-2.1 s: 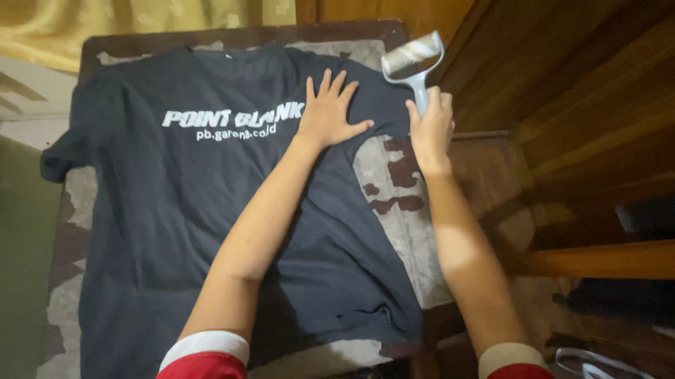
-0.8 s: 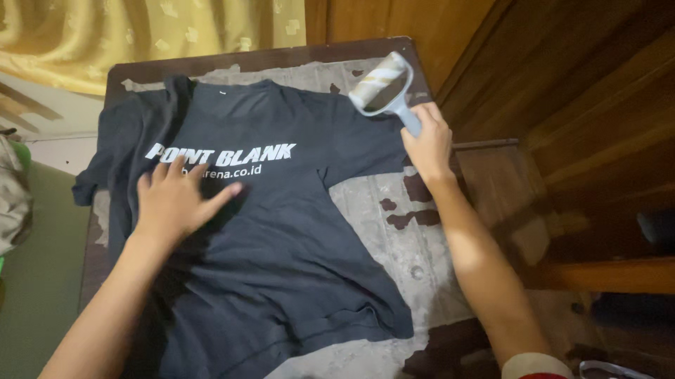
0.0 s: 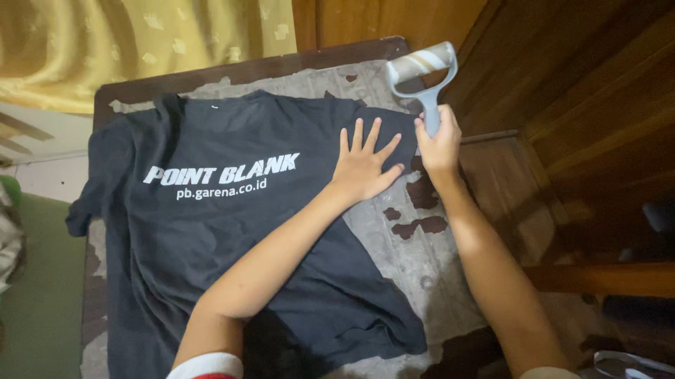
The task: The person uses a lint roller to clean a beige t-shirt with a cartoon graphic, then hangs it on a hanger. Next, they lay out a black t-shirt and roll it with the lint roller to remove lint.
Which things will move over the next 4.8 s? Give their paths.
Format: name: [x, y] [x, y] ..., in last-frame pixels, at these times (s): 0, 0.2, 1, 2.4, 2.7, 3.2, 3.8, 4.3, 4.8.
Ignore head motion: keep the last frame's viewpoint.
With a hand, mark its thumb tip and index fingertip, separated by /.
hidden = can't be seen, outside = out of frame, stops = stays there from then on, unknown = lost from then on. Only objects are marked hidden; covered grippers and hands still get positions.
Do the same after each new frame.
lint roller with grey handle: [424, 80] [416, 81] [394, 85] [364, 112] [381, 152] [365, 119] [363, 114] [379, 154] [376, 155]
left hand: [402, 169]/[399, 135] [395, 157]/[399, 132] [377, 172]/[358, 118] [346, 140]/[334, 105] [341, 137]/[332, 103] [341, 138]/[332, 104] [341, 139]/[332, 106] [342, 140]/[333, 107] [339, 143]/[335, 111]
right hand: [418, 118]/[428, 114] [418, 123]/[429, 114] [401, 124]/[406, 117] [373, 128]/[376, 110] [392, 177]/[394, 152] [373, 150]/[376, 118] [366, 139]/[371, 117] [394, 169]/[396, 155] [391, 176]/[392, 160]

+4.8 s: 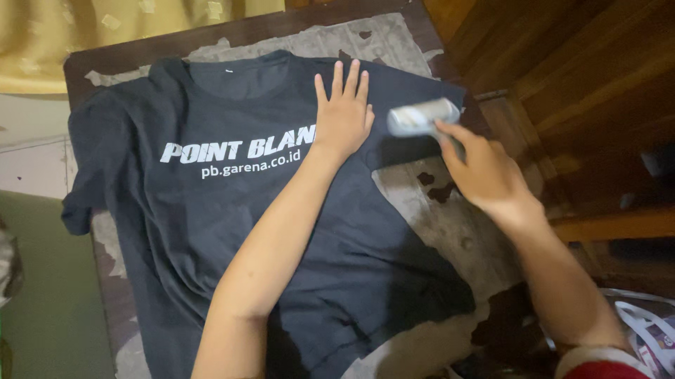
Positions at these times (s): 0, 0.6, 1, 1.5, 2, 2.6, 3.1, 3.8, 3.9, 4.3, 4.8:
lint roller with grey handle: [426, 121] [421, 95] [434, 116] [442, 125] [438, 110] [432, 90] [436, 95] [432, 93] [428, 85] [450, 134] [440, 118]
left hand: [370, 111]/[363, 75] [376, 115]/[366, 73] [375, 111]/[359, 71] [383, 121]/[369, 75] [402, 158]/[372, 81] [405, 157]/[370, 81] [404, 154]/[369, 78] [404, 158]/[368, 79] [403, 159]/[369, 80] [399, 160]/[366, 80] [398, 158]/[364, 81]
right hand: [446, 142]/[442, 125] [432, 119]/[432, 99] [449, 135]/[446, 113] [452, 165]/[462, 118] [455, 146]/[449, 112] [452, 128]/[440, 96] [459, 129]/[445, 97] [454, 139]/[442, 98] [450, 134]/[438, 92] [476, 178]/[462, 136] [480, 165]/[457, 121]

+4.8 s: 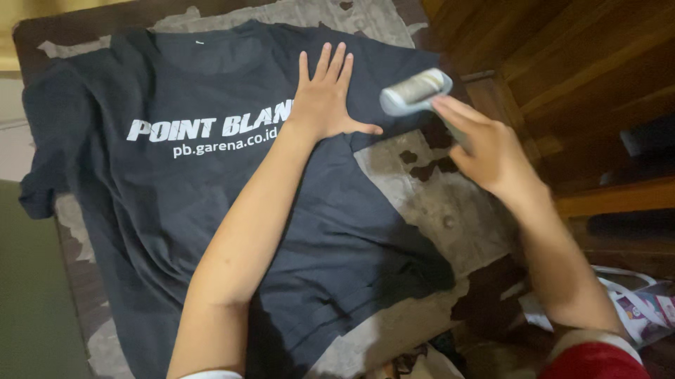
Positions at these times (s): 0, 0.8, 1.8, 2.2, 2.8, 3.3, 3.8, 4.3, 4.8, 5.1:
lint roller with grey handle: [420, 97] [419, 136] [403, 135] [375, 78] [382, 85] [401, 116] [410, 118] [396, 92] [394, 92] [405, 108]
black Point Blank t-shirt: [245, 183] [248, 194] [252, 199] [243, 191] [248, 179] [242, 178] [240, 178] [239, 176] [236, 175] [232, 176]
left hand: [377, 138]/[344, 54] [346, 98]/[328, 49] [341, 99]/[323, 55] [338, 93]/[326, 53] [338, 83]/[325, 42] [338, 85]/[325, 44] [339, 84]/[327, 42] [351, 90]/[326, 45] [358, 126]/[329, 45] [359, 151]/[329, 71]
right hand: [457, 147]/[436, 101] [448, 184]/[433, 133] [426, 180]/[415, 136] [392, 131]/[384, 85] [405, 136]/[393, 93] [432, 169]/[418, 124] [421, 169]/[419, 128] [419, 120]/[402, 105] [419, 120]/[405, 106] [430, 130]/[415, 120]

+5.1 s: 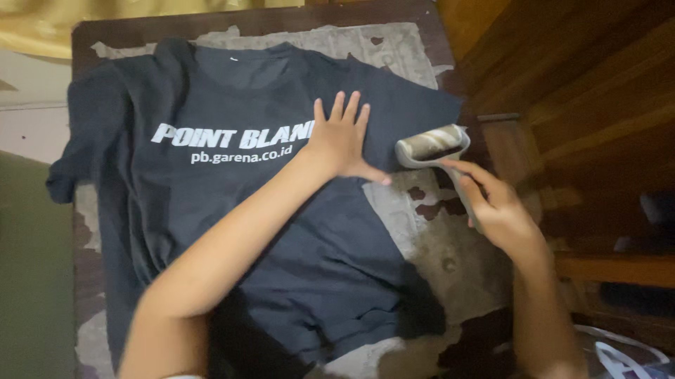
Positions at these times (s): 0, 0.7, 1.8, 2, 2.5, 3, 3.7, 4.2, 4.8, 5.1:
lint roller with grey handle: [436, 153] [441, 158] [435, 155] [434, 153] [439, 162] [444, 140] [431, 151] [431, 151] [436, 148] [433, 140]
left hand: [383, 185]/[363, 103] [384, 168]/[365, 110] stops
right hand: [459, 179]/[444, 164] [461, 188]/[445, 172] [455, 183]/[442, 165] [453, 181]/[441, 164] [465, 185]/[452, 170] [464, 171]/[450, 151] [448, 190]/[438, 163] [449, 187]/[440, 163] [452, 182]/[445, 156] [448, 178]/[442, 151]

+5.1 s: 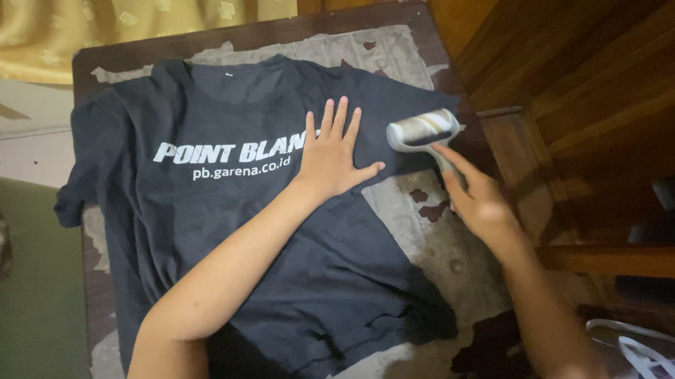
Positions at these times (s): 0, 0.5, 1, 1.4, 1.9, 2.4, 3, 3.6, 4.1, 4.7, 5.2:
lint roller with grey handle: [426, 137] [426, 141] [413, 145] [420, 155] [418, 157] [420, 162] [424, 166] [433, 156] [428, 156] [425, 141] [419, 157]
left hand: [380, 167]/[355, 108] [379, 179]/[354, 108] [380, 179]/[348, 105] [381, 178]/[348, 108] [380, 185]/[355, 111] [380, 187]/[354, 111] [378, 179]/[355, 109] [365, 150]/[347, 101] [378, 174]/[363, 117] [375, 167]/[363, 118] [375, 173]/[359, 116]
right hand: [445, 173]/[437, 147] [444, 177]/[434, 151] [442, 177]/[427, 153] [449, 185]/[434, 164] [446, 183]/[432, 166] [451, 186]/[434, 169] [456, 192]/[438, 174] [459, 190]/[446, 166] [452, 185]/[438, 163] [458, 174]/[443, 154] [446, 184]/[431, 164]

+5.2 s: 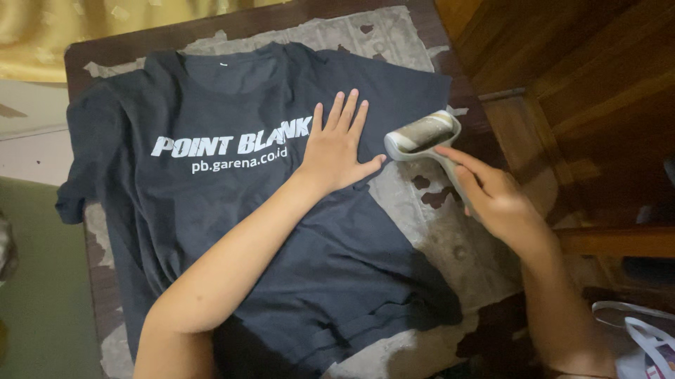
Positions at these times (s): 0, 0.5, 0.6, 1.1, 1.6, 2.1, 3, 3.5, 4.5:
lint roller with grey handle: [426, 142] [422, 134] [424, 139] [424, 136] [419, 123] [417, 122] [421, 131] stops
right hand: [455, 168]/[438, 148] [446, 164]/[431, 141] [451, 166]/[434, 145] [449, 163]/[433, 143] [446, 154]/[432, 133] [441, 154]/[426, 132] [447, 161]/[431, 139] [452, 162]/[435, 143] [445, 166]/[432, 147]

